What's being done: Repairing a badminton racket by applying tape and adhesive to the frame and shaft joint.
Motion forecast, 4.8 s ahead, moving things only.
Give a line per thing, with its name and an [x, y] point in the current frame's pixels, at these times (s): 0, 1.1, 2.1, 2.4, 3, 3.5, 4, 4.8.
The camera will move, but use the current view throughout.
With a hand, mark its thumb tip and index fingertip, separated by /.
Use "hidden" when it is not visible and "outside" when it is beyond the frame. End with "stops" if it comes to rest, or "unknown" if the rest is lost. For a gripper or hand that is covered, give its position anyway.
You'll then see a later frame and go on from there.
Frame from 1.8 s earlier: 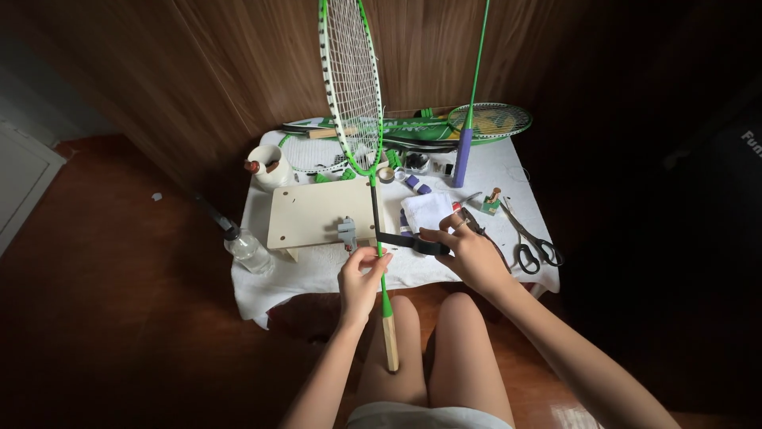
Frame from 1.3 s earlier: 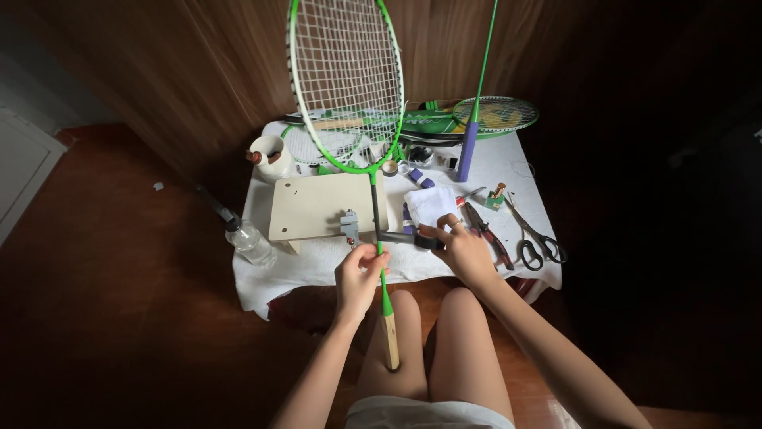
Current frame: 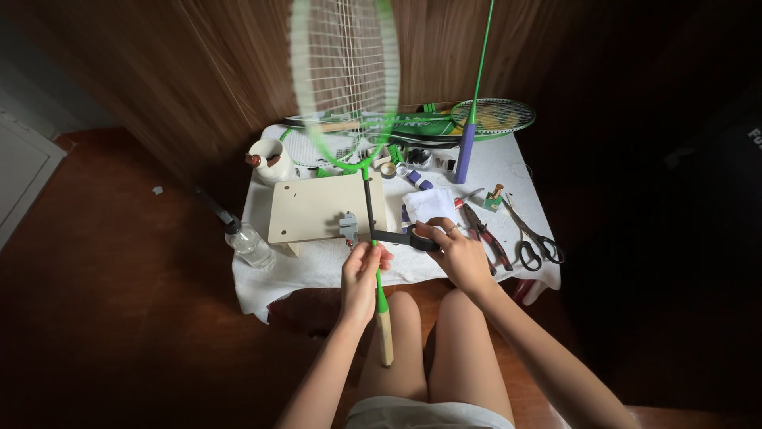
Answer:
green and white badminton racket with wooden handle: [367, 187] [374, 194] [368, 191] [379, 198] [385, 160] [394, 143] [391, 144] [389, 146]
roll of black tape: [424, 240] [423, 243] [412, 240] [416, 247] [425, 228] [454, 223] [451, 229] [446, 229]
left hand: [377, 249]/[385, 250] [390, 260]/[385, 258] [380, 256]/[387, 265] [383, 263]/[396, 265] [385, 243]/[391, 246] [388, 236]/[398, 241] [383, 234]/[398, 242] [387, 231]/[399, 235]
right hand: [429, 250]/[419, 227] [429, 253]/[418, 229] [421, 249]/[412, 227] [424, 257]/[413, 236] [428, 239]/[433, 223] [455, 235]/[458, 219] [456, 242]/[459, 224] [448, 241]/[451, 226]

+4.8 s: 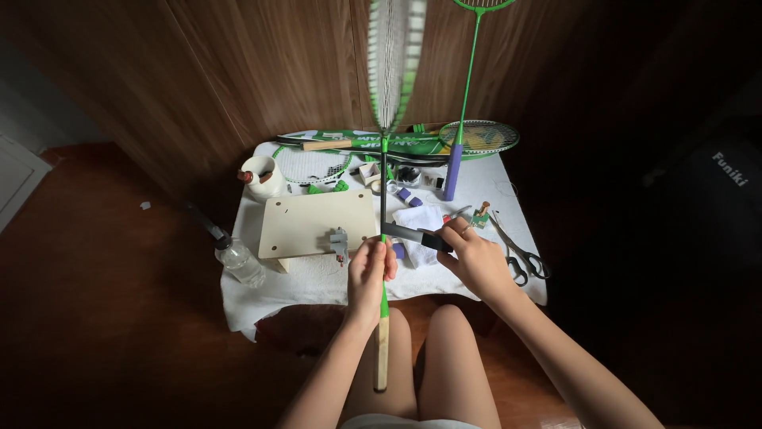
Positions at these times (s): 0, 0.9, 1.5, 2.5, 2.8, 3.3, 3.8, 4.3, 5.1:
green and white badminton racket with wooden handle: [383, 162] [393, 175] [383, 211] [373, 154] [364, 153] [361, 155] [376, 159] [382, 165] [377, 210]
roll of black tape: [438, 242] [439, 248] [427, 277] [436, 239] [433, 240] [429, 242] [431, 246] [433, 251] [426, 279]
left hand: [381, 243]/[393, 248] [399, 252]/[405, 252] [394, 286]/[391, 289] [376, 249]/[389, 259] [385, 243]/[385, 252] [372, 244]/[386, 251] [368, 242]/[390, 251] [396, 253]/[394, 256] [385, 278]/[386, 284]
right hand: [440, 254]/[443, 239] [441, 260]/[442, 240] [433, 289]/[433, 268] [438, 251]/[440, 233] [434, 252]/[436, 233] [431, 255]/[432, 235] [432, 260]/[435, 239] [433, 262]/[437, 245] [432, 291]/[429, 268]

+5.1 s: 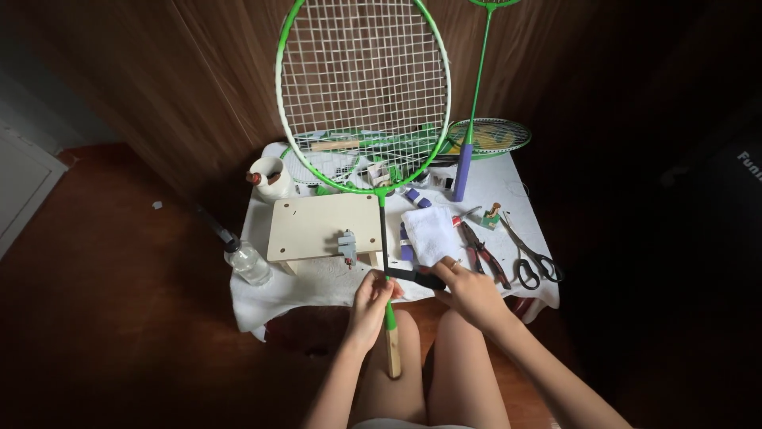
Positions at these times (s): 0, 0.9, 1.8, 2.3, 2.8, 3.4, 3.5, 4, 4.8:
green and white badminton racket with wooden handle: [382, 211] [397, 142] [443, 158] [479, 184] [496, 172] [485, 172] [478, 164] [450, 150] [393, 151]
roll of black tape: [432, 281] [440, 242] [428, 257] [437, 280] [442, 261] [438, 268] [443, 264] [440, 253] [407, 241]
left hand: [391, 280]/[392, 285] [395, 249]/[408, 257] [405, 255]/[418, 271] [411, 272]/[423, 286] [375, 315]/[361, 314] [379, 322]/[364, 320] [383, 322]/[369, 326] [414, 345]/[412, 350] [440, 325]/[434, 345]
right hand: [439, 294]/[435, 269] [443, 255]/[447, 233] [426, 281]/[430, 255] [447, 226]/[434, 221] [467, 206]/[450, 190] [428, 276]/[437, 266] [439, 274]/[444, 265] [436, 260]/[442, 250] [464, 316]/[452, 290]

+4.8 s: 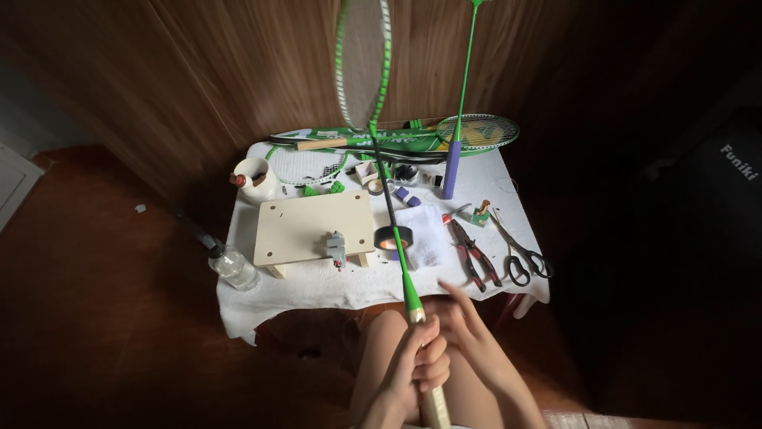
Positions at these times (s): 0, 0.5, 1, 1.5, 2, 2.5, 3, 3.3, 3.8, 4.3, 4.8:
green and white badminton racket with wooden handle: [376, 148] [340, 160] [338, 166] [346, 172] [285, 190] [352, 165] [382, 153] [421, 148] [414, 138] [411, 137] [403, 134]
roll of black tape: [393, 238] [394, 246] [407, 250] [375, 275] [404, 267] [362, 260] [373, 257] [405, 242] [424, 245] stops
left hand: [428, 322]/[422, 342] [492, 332]/[485, 319] [415, 270]/[389, 252] [379, 288]/[366, 272] [407, 286]/[399, 261] [463, 301]/[471, 247] [405, 298]/[403, 299] [391, 275]/[390, 275] [388, 266]/[387, 277] [390, 270]/[387, 269] [394, 270]/[405, 277]
right hand: [453, 311]/[441, 286] [475, 356]/[492, 312] [490, 363]/[497, 325] [475, 371]/[481, 338] [415, 389]/[420, 358] [412, 388]/[418, 360] [400, 384]/[400, 354] [425, 279]/[442, 247] [427, 257]/[433, 242] [432, 262]/[438, 246] [429, 257]/[432, 241]

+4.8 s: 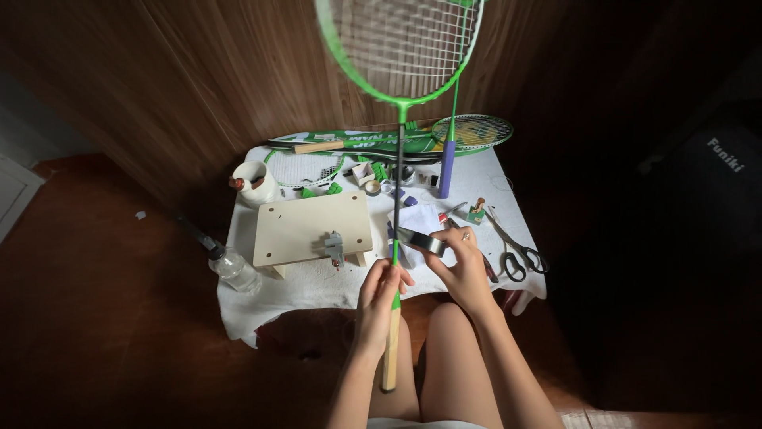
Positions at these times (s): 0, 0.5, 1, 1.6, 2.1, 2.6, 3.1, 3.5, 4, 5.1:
green and white badminton racket with wooden handle: [401, 135] [395, 140] [408, 142] [425, 146] [392, 149] [394, 143] [377, 148] [390, 150] [440, 183] [459, 157]
roll of black tape: [427, 243] [423, 244] [422, 248] [425, 251] [425, 252] [434, 254] [425, 258] [419, 261] [410, 283] [418, 261]
left hand: [394, 268]/[404, 275] [390, 261]/[404, 274] [400, 265]/[406, 266] [396, 266]/[411, 281] [389, 267]/[402, 283] [393, 262]/[392, 268] [388, 261]/[406, 276] [377, 249]/[396, 272] [396, 267]/[397, 291] [390, 306]/[371, 311]
right hand: [428, 256]/[431, 240] [426, 256]/[427, 240] [423, 261]/[426, 244] [429, 264]/[431, 249] [433, 268]/[431, 250] [441, 271]/[437, 249] [434, 278]/[424, 249] [427, 279]/[417, 252] [422, 248]/[404, 236] [397, 289]/[437, 260]

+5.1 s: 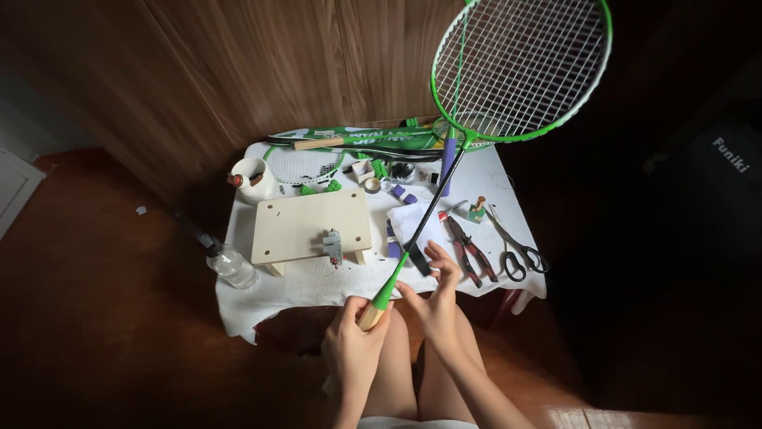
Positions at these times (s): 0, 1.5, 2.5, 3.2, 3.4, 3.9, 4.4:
green and white badminton racket with wooden handle: [461, 154] [371, 141] [340, 145] [347, 144] [338, 156] [344, 157] [353, 148]
roll of black tape: [418, 259] [412, 247] [413, 248] [396, 278] [413, 273] [403, 265] [394, 258]
left hand: [389, 304]/[370, 308] [425, 291]/[421, 315] [429, 261]/[403, 245] [410, 287]/[393, 281] [426, 286]/[411, 265] [446, 253]/[425, 226] [407, 273]/[390, 237]
right hand: [395, 286]/[437, 258] [455, 290]/[454, 260] [479, 326]/[489, 288] [473, 326]/[484, 294] [467, 327]/[478, 294] [435, 347]/[444, 315] [441, 349]/[445, 322]

